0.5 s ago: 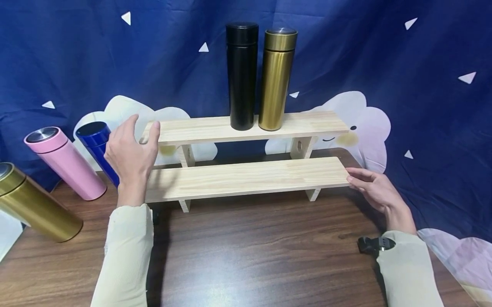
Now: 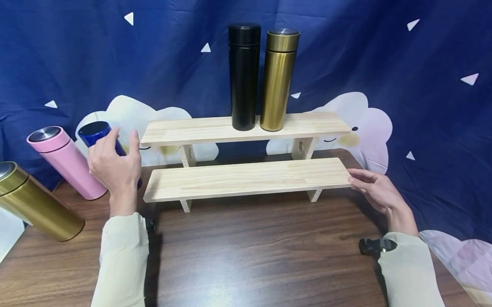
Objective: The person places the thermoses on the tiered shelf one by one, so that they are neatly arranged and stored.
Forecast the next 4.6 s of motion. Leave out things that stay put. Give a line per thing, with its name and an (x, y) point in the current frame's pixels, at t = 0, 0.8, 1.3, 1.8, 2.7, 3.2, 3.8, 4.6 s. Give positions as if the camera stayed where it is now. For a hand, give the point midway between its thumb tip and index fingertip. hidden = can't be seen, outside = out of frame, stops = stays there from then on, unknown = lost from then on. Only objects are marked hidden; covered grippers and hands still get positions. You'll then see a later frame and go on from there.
blue thermos: (111, 156) (111, 156) (111, 157) (110, 156) (112, 155) (114, 148) (121, 140) (129, 132)
left hand: (132, 129) (108, 140) (106, 139) (106, 140) (112, 139) (116, 133) (126, 126) (139, 119)

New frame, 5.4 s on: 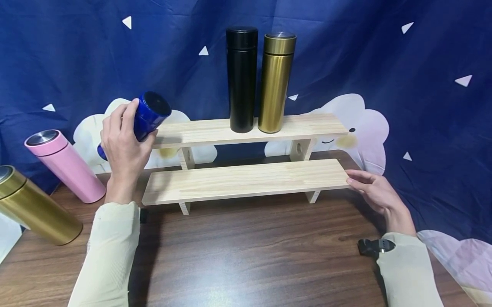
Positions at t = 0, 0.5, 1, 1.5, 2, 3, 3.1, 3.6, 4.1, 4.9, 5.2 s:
blue thermos: (135, 126) (140, 118) (149, 108) (161, 92) (175, 83) (192, 88) (195, 88) (203, 87) stops
left hand: (152, 113) (157, 104) (167, 95) (175, 78) (183, 67) (191, 61) (193, 60) (203, 59) stops

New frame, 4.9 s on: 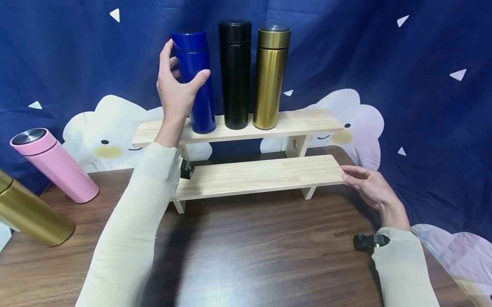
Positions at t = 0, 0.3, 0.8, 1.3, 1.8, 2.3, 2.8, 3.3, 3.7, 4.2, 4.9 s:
left hand: (195, 54) (195, 55) (195, 56) (191, 62) (186, 80) (181, 98) (166, 111) (146, 122) (129, 131) (105, 141) (60, 163)

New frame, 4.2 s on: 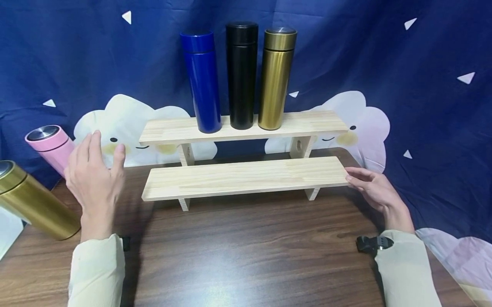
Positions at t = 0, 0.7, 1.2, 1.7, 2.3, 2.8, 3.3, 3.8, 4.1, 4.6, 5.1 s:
gold thermos: (38, 203) (38, 203) (38, 203) (38, 203) (38, 201) (39, 201) (39, 201) (43, 196) (47, 191) (59, 182) (72, 175)
left hand: (115, 139) (72, 159) (36, 174) (9, 189) (22, 191) (22, 192) (23, 190) (33, 178) (43, 172) (59, 165) (77, 158)

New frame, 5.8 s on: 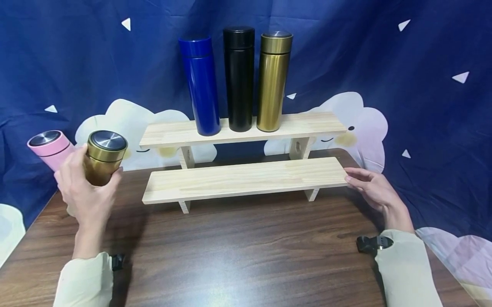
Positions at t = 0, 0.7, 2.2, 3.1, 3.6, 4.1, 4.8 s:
gold thermos: (96, 172) (122, 164) (181, 150) (218, 142) (226, 139) (241, 139) (255, 138)
left hand: (108, 156) (137, 151) (198, 139) (232, 130) (239, 126) (249, 122) (261, 120)

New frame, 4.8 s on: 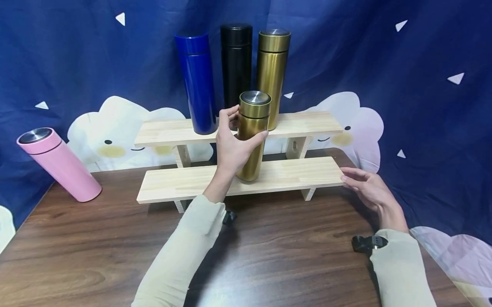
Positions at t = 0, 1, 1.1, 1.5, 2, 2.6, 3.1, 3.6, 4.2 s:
left hand: (258, 119) (263, 120) (264, 119) (263, 119) (263, 119) (262, 120) (261, 120) (253, 126) (227, 132)

